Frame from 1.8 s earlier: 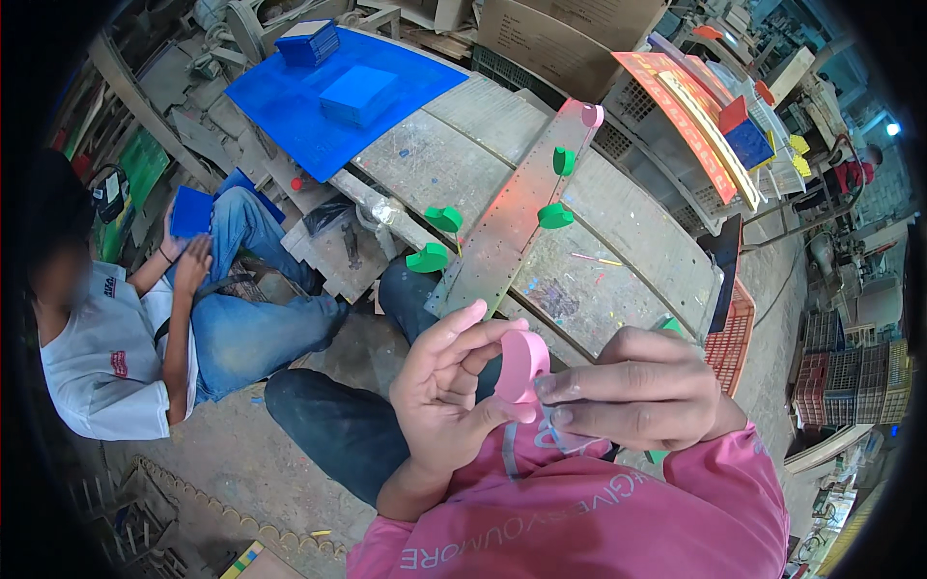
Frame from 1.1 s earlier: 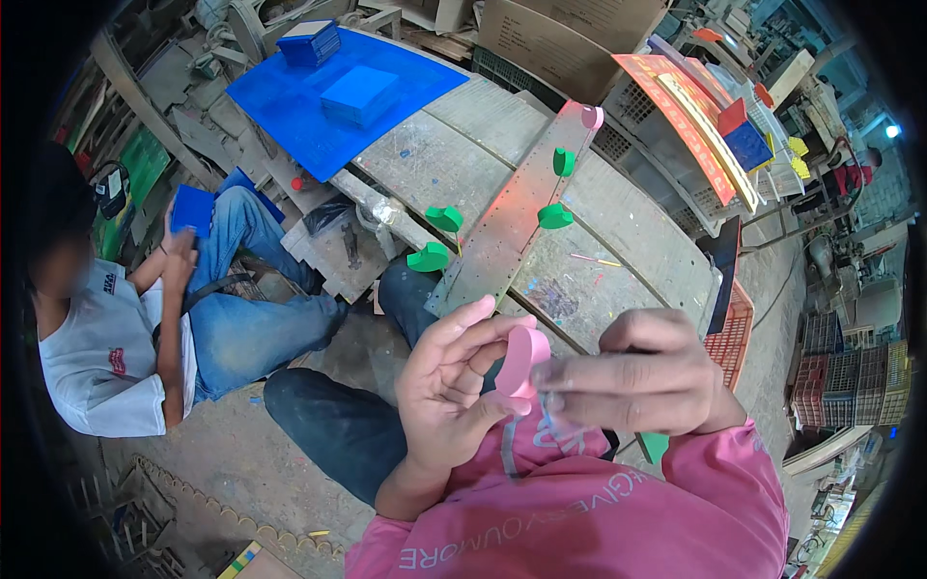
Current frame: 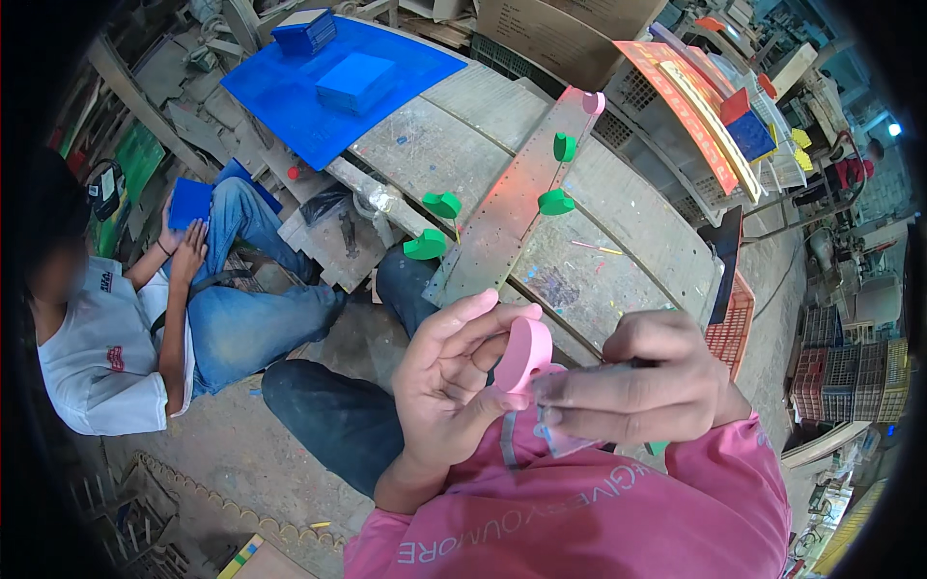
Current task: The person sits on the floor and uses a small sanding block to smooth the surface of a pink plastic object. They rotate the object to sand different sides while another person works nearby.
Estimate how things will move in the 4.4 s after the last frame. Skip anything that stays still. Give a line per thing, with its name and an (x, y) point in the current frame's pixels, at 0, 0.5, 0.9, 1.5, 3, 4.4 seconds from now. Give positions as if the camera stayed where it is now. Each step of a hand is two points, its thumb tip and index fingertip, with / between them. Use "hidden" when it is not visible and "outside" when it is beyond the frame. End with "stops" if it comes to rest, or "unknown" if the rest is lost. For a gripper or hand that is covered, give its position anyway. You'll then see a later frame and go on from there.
small folded sandpaper: (559, 415) (586, 369) (553, 371) (564, 335) (542, 394) (566, 309)
left hand: (529, 400)/(481, 290) (527, 399)/(484, 292) (519, 391)/(476, 281) (517, 403)/(472, 284) (505, 423)/(472, 286) (515, 380)/(477, 290)
right hand: (586, 412)/(569, 403) (597, 374)/(583, 366) (575, 384)/(559, 377) (579, 359)/(554, 351) (582, 383)/(558, 376) (580, 345)/(552, 330)

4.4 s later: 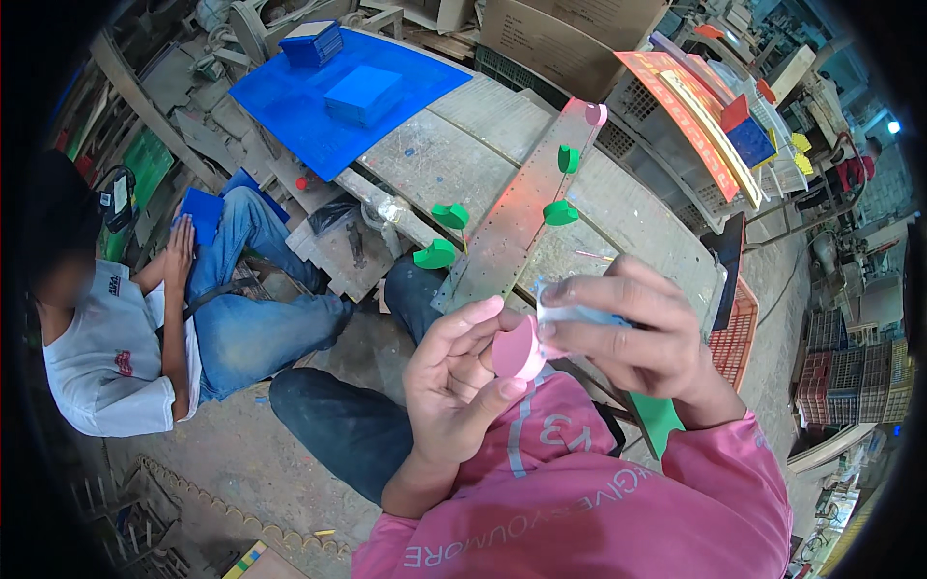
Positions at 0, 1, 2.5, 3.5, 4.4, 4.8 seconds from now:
pink crescent-shaped piece: (517, 350) (517, 364) (525, 370) (517, 361) (485, 344) (491, 343)
small folded sandpaper: (571, 314) (563, 360) (574, 322) (594, 315) (524, 361) (548, 324)
left hand: (522, 383)/(485, 297) (525, 394)/(493, 300) (522, 398)/(481, 293) (510, 396)/(511, 323) (501, 371)/(467, 316) (500, 369)/(465, 311)
right hand: (585, 348)/(557, 334) (589, 371)/(563, 370) (599, 351)/(568, 346) (589, 367)/(579, 304) (550, 387)/(523, 370) (570, 344)/(540, 335)

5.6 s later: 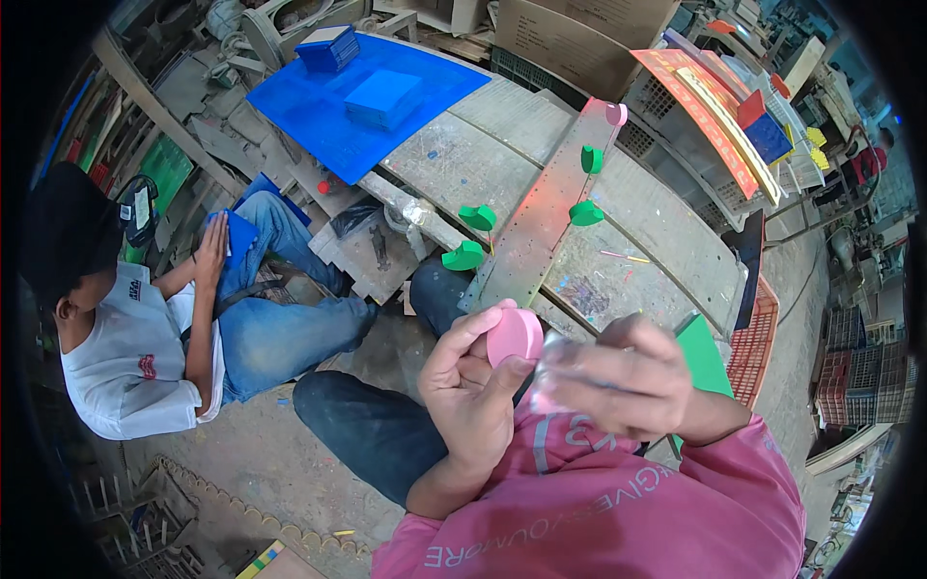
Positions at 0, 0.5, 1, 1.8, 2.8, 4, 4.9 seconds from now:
pink crescent-shaped piece: (514, 339) (531, 361) (524, 361) (524, 346) (546, 356) (530, 355) (544, 356)
small folded sandpaper: (555, 373) (651, 312) (619, 367) (598, 346) (606, 267) (598, 346) (616, 317)
left hand: (526, 361)/(491, 312) (521, 389)/(507, 320) (527, 388)/(497, 327) (534, 374)/(504, 319) (559, 380)/(505, 319) (543, 410)/(500, 302) (563, 401)/(531, 351)
right hand: (590, 388)/(559, 376) (684, 349)/(648, 274) (570, 386)/(592, 345) (549, 363)/(575, 331) (582, 360)/(576, 280) (584, 347)/(586, 327) (610, 348)/(599, 316)

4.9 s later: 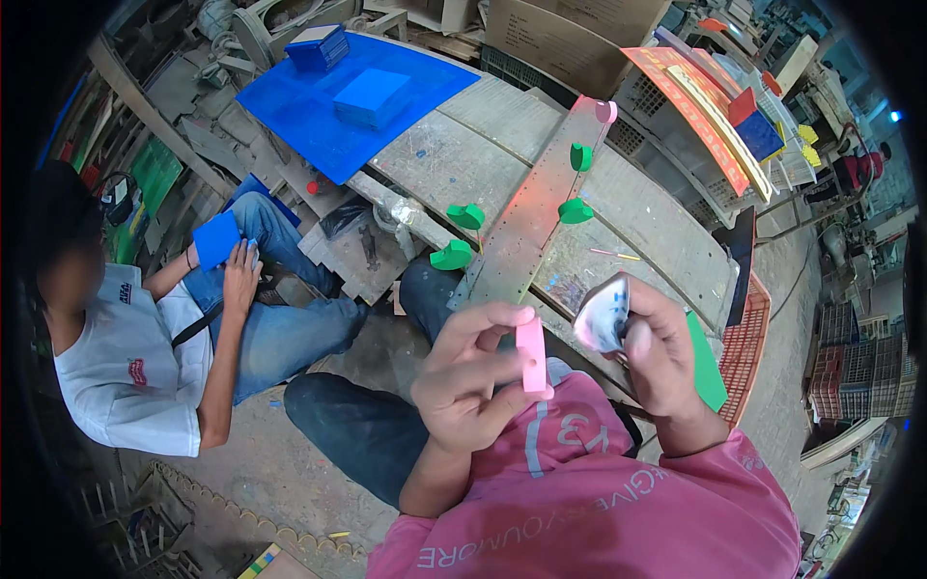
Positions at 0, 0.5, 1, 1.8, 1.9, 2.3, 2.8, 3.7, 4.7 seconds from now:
pink crescent-shaped piece: (532, 356) (532, 374) (533, 368) (523, 356) (525, 358) (523, 368) (522, 372) stops
small folded sandpaper: (604, 316) (590, 376) (581, 375) (587, 359) (585, 361) (581, 357) (580, 352) (577, 364) (583, 363)
left hand: (553, 401)/(518, 351) (550, 415)/(473, 299) (545, 414)/(498, 300) (548, 404)/(483, 284) (548, 407)/(484, 285) (555, 414)/(490, 294) (558, 415)/(487, 302) (559, 419)/(490, 307) (551, 415)/(480, 308)
right hand: (599, 347)/(587, 315) (562, 387)/(576, 384) (548, 395)/(562, 393) (553, 366)/(575, 357) (549, 367)/(573, 358) (542, 357)/(575, 342) (541, 352)/(566, 341) (540, 361)/(570, 337) (544, 345)/(577, 324)

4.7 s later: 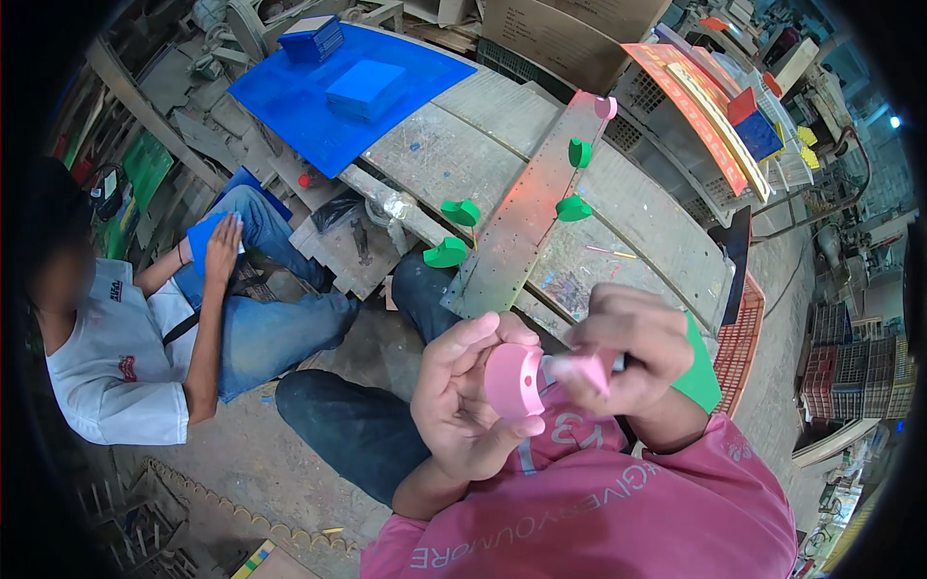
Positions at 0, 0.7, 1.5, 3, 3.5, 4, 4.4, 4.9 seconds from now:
small folded sandpaper: (582, 369) (583, 374) hidden (635, 350) (676, 330) (633, 347) (581, 380) (573, 387)
left hand: (549, 422)/(477, 312) (554, 436)/(482, 327) (553, 429)/(487, 324) (522, 430)/(481, 327) (516, 433)/(474, 319) (505, 433)/(477, 318) (530, 428)/(473, 321) (542, 424)/(498, 324)
right hand: (542, 350)/(576, 329) (540, 371)/(568, 338) unknown

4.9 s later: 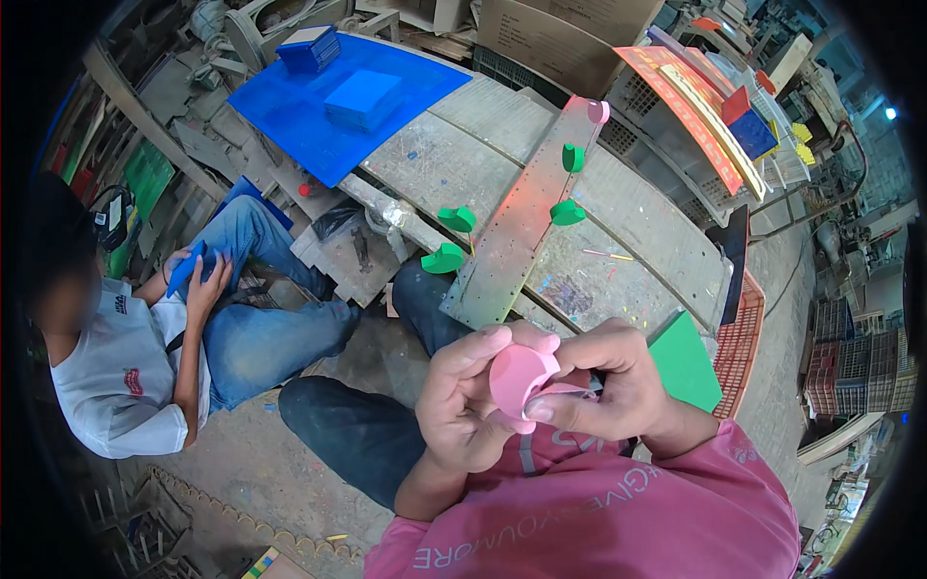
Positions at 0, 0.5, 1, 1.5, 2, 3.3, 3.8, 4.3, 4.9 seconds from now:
small folded sandpaper: (568, 386) (570, 375) (585, 373) (569, 373) (580, 372) (569, 356) (596, 361) (581, 358) (571, 356)
right hand: (535, 408)/(552, 400) (532, 388)/(551, 384) (547, 400)/(560, 395) (534, 388)/(550, 371) (537, 379)/(566, 362) (526, 360)/(558, 342) (545, 356)/(581, 338) (538, 352)/(574, 337) (532, 363)/(561, 343)

